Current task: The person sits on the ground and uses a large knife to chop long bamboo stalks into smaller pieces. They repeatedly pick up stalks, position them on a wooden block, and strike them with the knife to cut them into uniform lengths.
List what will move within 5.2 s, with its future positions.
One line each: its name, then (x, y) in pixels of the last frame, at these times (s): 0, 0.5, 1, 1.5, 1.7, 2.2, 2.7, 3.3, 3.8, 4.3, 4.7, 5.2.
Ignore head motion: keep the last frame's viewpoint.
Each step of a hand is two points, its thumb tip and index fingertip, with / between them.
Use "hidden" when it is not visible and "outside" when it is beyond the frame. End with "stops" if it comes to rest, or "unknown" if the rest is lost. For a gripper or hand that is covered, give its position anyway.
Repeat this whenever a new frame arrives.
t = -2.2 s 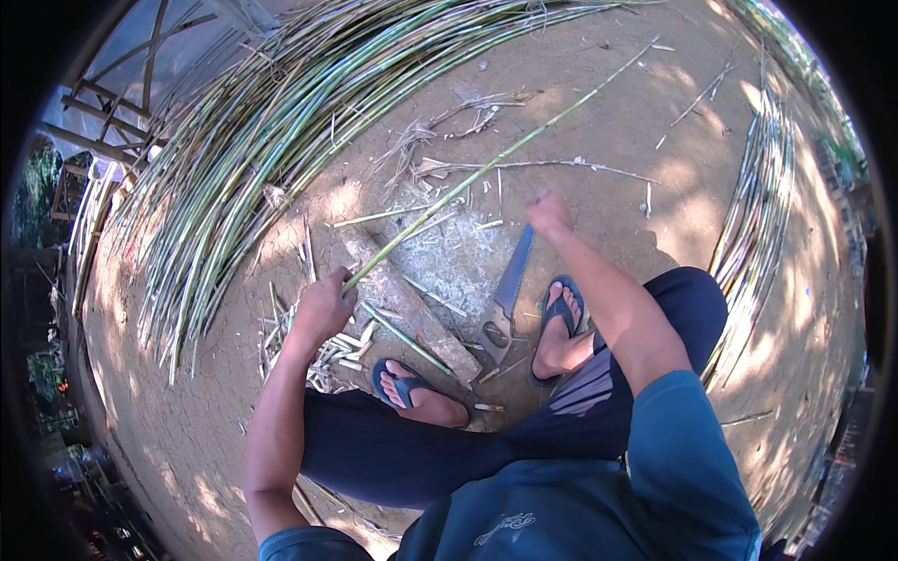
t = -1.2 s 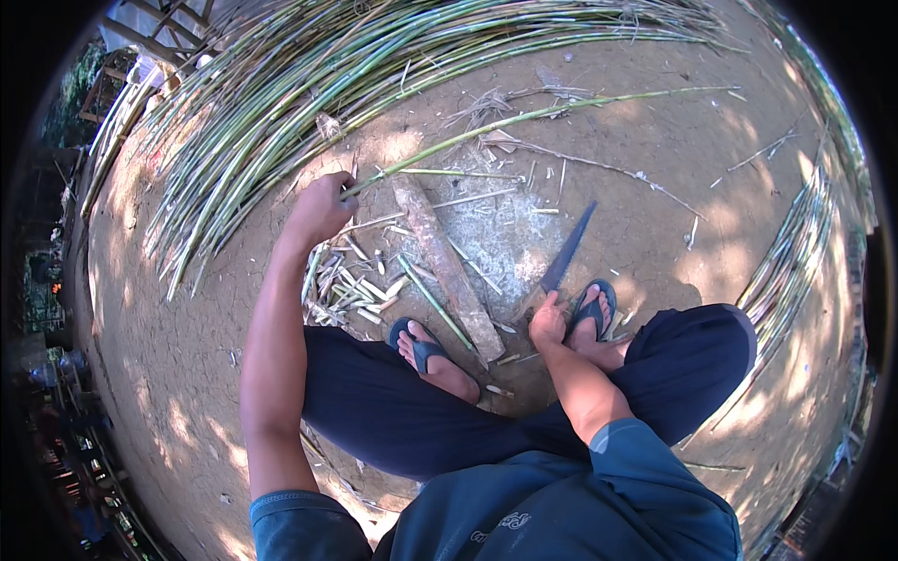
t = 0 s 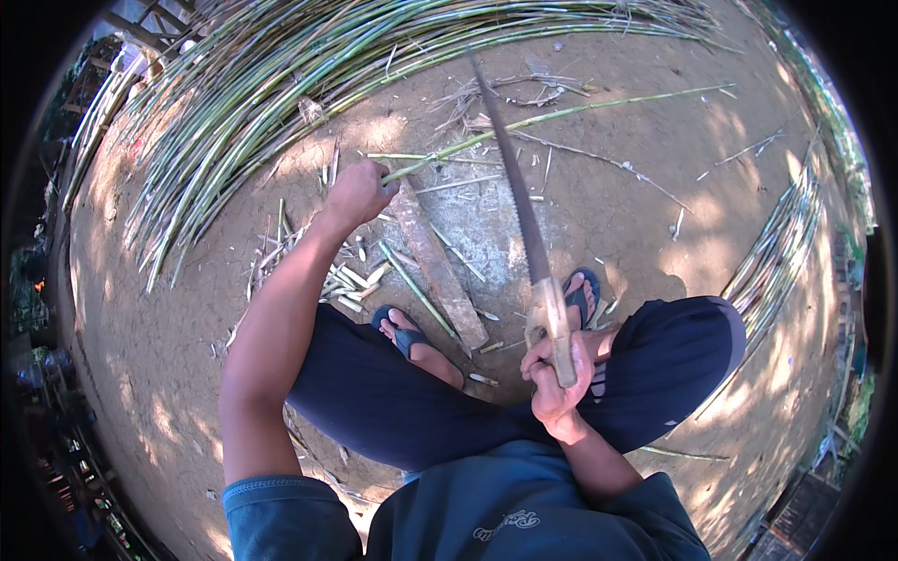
hand saw with wooden handle: (533, 245) (471, 262) (459, 269) (466, 277) (475, 294) (481, 296) (476, 273) (443, 219) (448, 237) (459, 248) (468, 224) (479, 218)
long green bamboo stalk: (547, 115) (569, 123) (555, 120) (556, 126) (557, 127) (554, 132) (559, 134) (568, 133) (563, 143) (576, 172) (574, 148) (582, 150)
left hand: (398, 182)/(385, 182) (399, 194)/(383, 197) (399, 189)/(383, 191) (395, 187)/(381, 194) (389, 193)/(378, 200) (386, 198)/(379, 204) (399, 201)/(385, 205) (401, 201)/(389, 202) (401, 197)/(390, 198) (418, 215)/(406, 212) (427, 193)/(421, 189) (449, 192)/(435, 197)
right hand: (539, 355)/(542, 352) (485, 334)/(500, 327) (487, 344)/(505, 350) (502, 359)/(518, 370) (502, 360)/(514, 370) (501, 362)/(512, 369) (497, 348)/(500, 352) (474, 300)/(482, 307) (477, 317)/(483, 323) (482, 307)/(486, 314) (490, 293)/(493, 298) (498, 290)/(506, 298)

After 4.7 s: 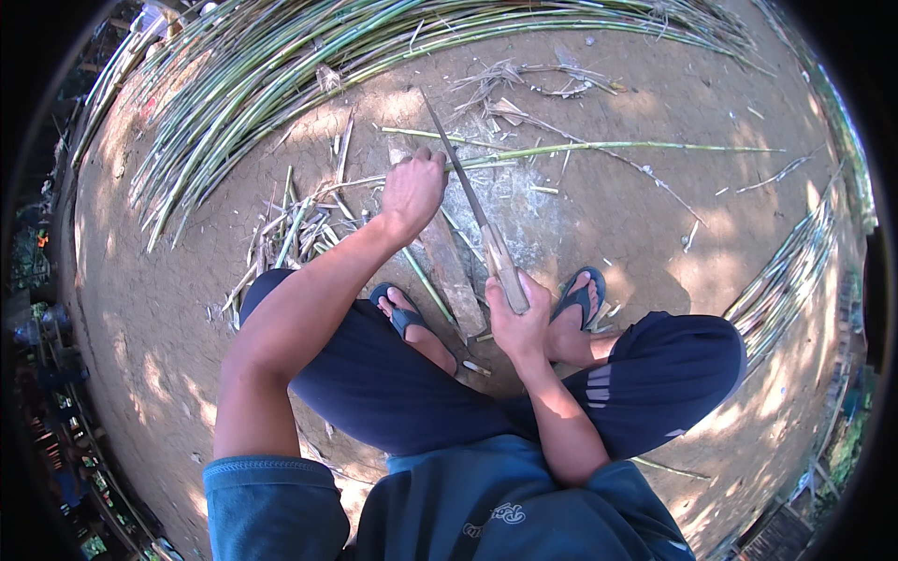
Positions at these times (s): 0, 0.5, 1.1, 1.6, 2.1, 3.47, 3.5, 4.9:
hand saw with wooden handle: (477, 210) (489, 205) (491, 216) (492, 243) (492, 250) (480, 222) (477, 222) (498, 263)
long green bamboo stalk: (596, 144) (605, 147) (599, 125) (595, 129) (595, 128) (593, 126) (594, 125) (579, 103)
left hand: (439, 173)/(433, 169) (462, 175)/(447, 178) (453, 168)/(436, 172) (446, 173)/(423, 178) (444, 173)/(424, 176) (436, 170)/(417, 175) (435, 170)/(417, 176) (429, 157)/(416, 164)
right hand: (493, 284)/(496, 289) (501, 281)/(508, 291) (504, 295)/(511, 306) (510, 326)/(514, 333) (511, 333)/(515, 339) (506, 323)/(512, 332) (504, 322)/(511, 332) (514, 330)/(518, 335)

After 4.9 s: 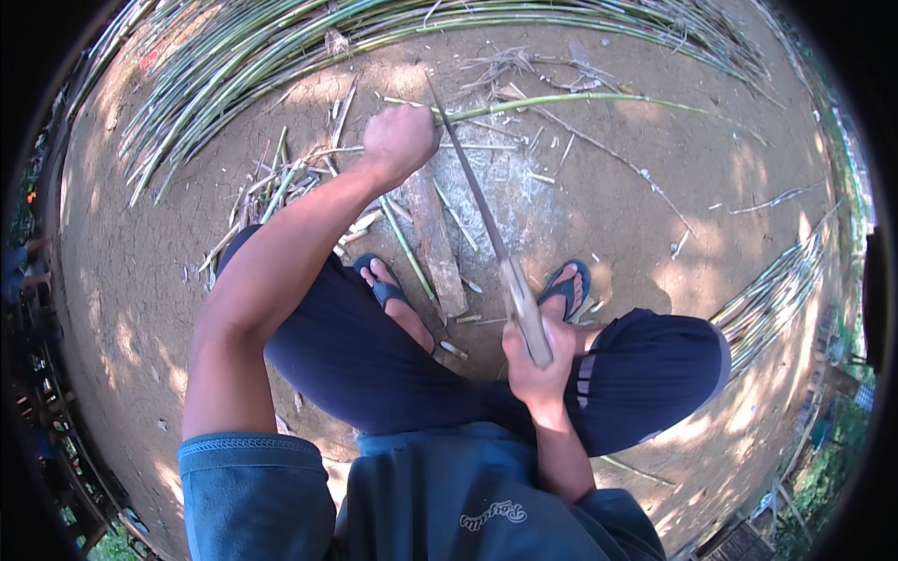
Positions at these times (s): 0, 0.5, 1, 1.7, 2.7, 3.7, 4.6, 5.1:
hand saw with wooden handle: (495, 238) (474, 182) (480, 206) (493, 227) (504, 230) (493, 229) (492, 241) (506, 210)
long green bamboo stalk: (592, 95) (604, 108) (598, 113) (585, 80) (595, 119) (597, 128) (596, 116) (592, 100)
left hand: (432, 128)/(418, 134) (437, 139)/(416, 144) (428, 137)/(414, 139) (414, 109)/(398, 112) (447, 143)/(425, 143) (450, 149)/(426, 148) (449, 150)/(428, 150) (436, 138)/(414, 137)
right hand: (506, 309)/(509, 315) (499, 278)/(500, 286) (496, 292)/(501, 297) (518, 318)/(522, 326) (515, 318)/(524, 325) (507, 328)/(513, 333) (499, 307)/(501, 303) (511, 301)/(512, 307)

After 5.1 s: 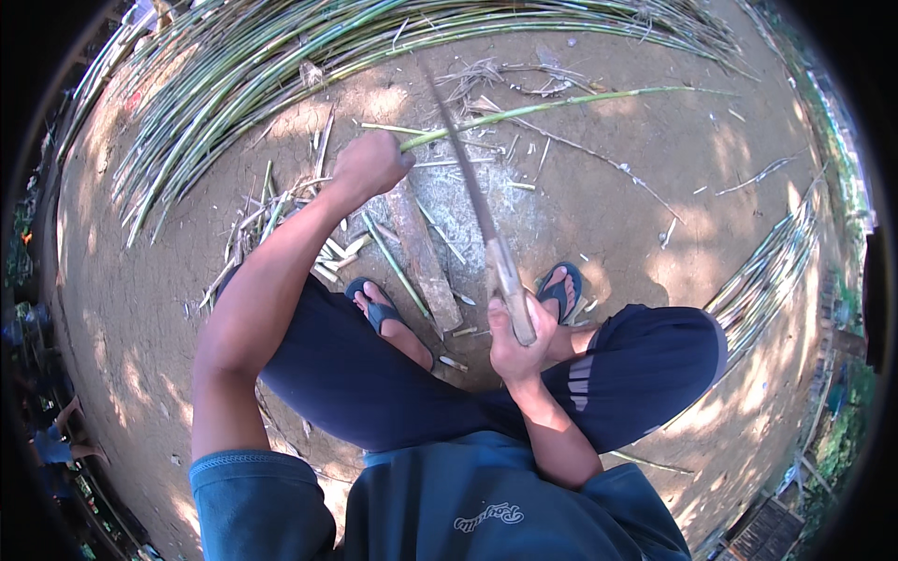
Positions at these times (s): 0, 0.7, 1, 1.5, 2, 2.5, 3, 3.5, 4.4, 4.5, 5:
hand saw with wooden handle: (485, 222) (516, 282) stops
long green bamboo stalk: (558, 102) (561, 131) (574, 154) (628, 181) (780, 316) (764, 348) hidden hidden hidden hidden hidden
short bamboo offcut: hidden hidden hidden (403, 154) (418, 175) (410, 187) hidden hidden hidden hidden hidden
long green bamboo stalk with dark node: hidden hidden hidden hidden hidden hidden hidden (444, 42) (492, 80) (495, 75) (552, 130)
left hand: (410, 160)/(391, 161) (413, 181)/(390, 186) (422, 221)/(403, 222) (419, 164)/(407, 186) (429, 187)/(407, 183) (419, 200)/(402, 192) (313, 194)/(299, 195) (309, 130)/(302, 114) (347, 143)/(332, 146) (346, 138)/(330, 143) (248, 322)/(235, 333)
right hand: (496, 309)/(498, 314) (499, 215)/(491, 218) (561, 157)/(528, 157) (613, 182)/(581, 179) (793, 307)/(789, 296) (743, 379)/(761, 407) (722, 288)/(718, 282) (668, 255)/(672, 237) (655, 275)/(662, 253) (645, 275)/(651, 255) (561, 128)/(530, 142)

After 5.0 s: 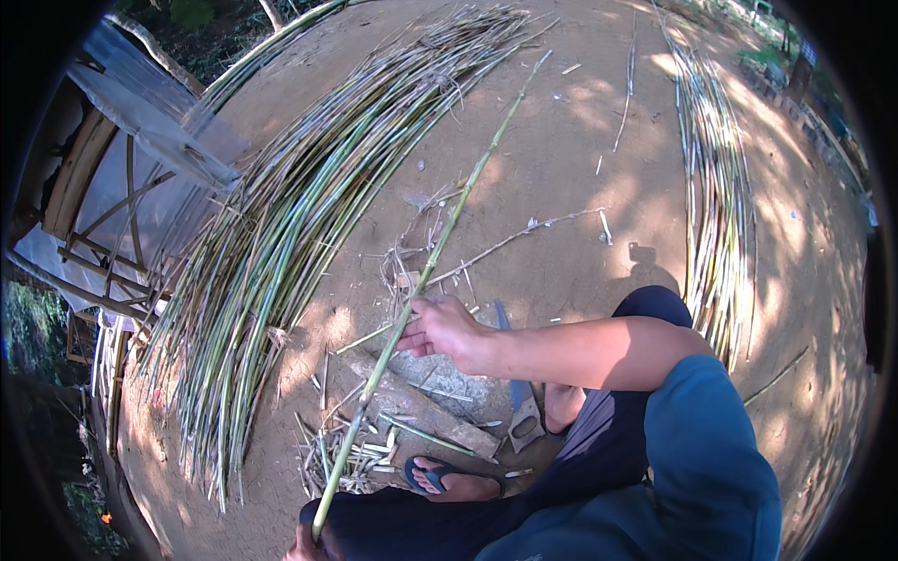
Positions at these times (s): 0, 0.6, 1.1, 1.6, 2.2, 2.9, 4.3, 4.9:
hand saw with wooden handle: (519, 390) (519, 390) (519, 390) (519, 390) (523, 376) (480, 336) (427, 435) (425, 437)
long green bamboo stalk with dark node: (418, 292) (399, 305) (410, 317) (403, 300) (402, 283) (414, 278) (444, 272) (438, 266)
left hand: (320, 523)/(317, 532) (304, 473)/(296, 486) (371, 371)/(360, 370) (347, 414)/(342, 410) (341, 398)/(336, 394) (354, 395)/(349, 392) (376, 396)/(374, 395) (375, 391)/(372, 395)
right hand: (409, 299)/(407, 317) (452, 180)/(451, 185) (433, 249)/(427, 256) (486, 330)/(496, 335) (537, 415)/(552, 416) (497, 355)/(502, 355) (497, 473)/(489, 471) (479, 468)/(476, 468)

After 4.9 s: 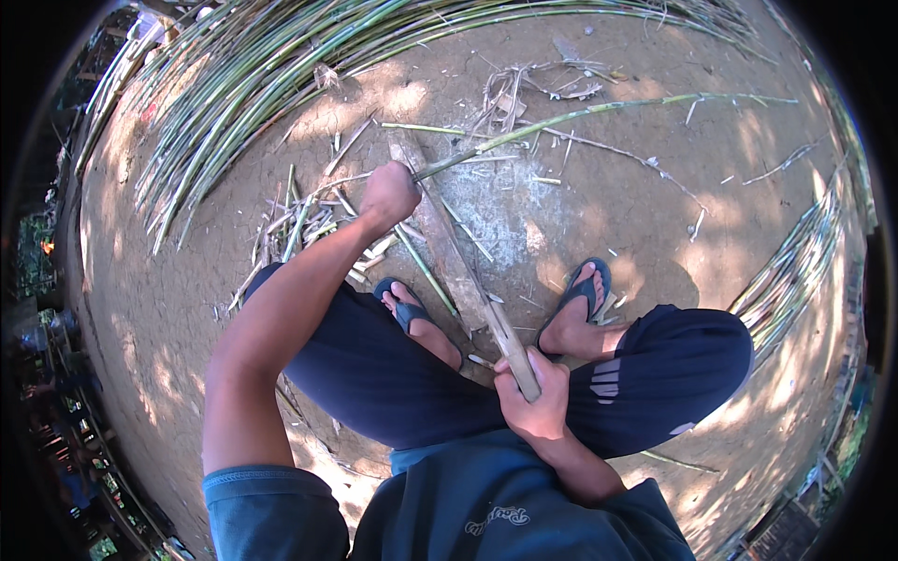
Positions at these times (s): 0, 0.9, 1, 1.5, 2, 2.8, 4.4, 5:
hand saw with wooden handle: (477, 285) (484, 289) (480, 278) (460, 248) (442, 231) (455, 233) (466, 206) (472, 240)
long green bamboo stalk with dark node: (561, 118) (561, 119) (566, 123) (571, 128) (569, 119) (582, 156) (582, 146) (583, 148)
left hand: (413, 188)/(404, 190) (411, 190)/(407, 188) (418, 198)/(412, 195) (420, 193)/(415, 192) (420, 193)/(411, 190) (447, 211)/(433, 208) (447, 203)/(433, 196) (438, 201)/(424, 197)
right hand: (504, 357)/(500, 355) (508, 353)/(507, 349) (501, 348)/(503, 344) (493, 323)/(497, 321) (489, 307)/(489, 306) (497, 301)/(495, 300) (495, 281)/(490, 280) (501, 318)/(498, 316)

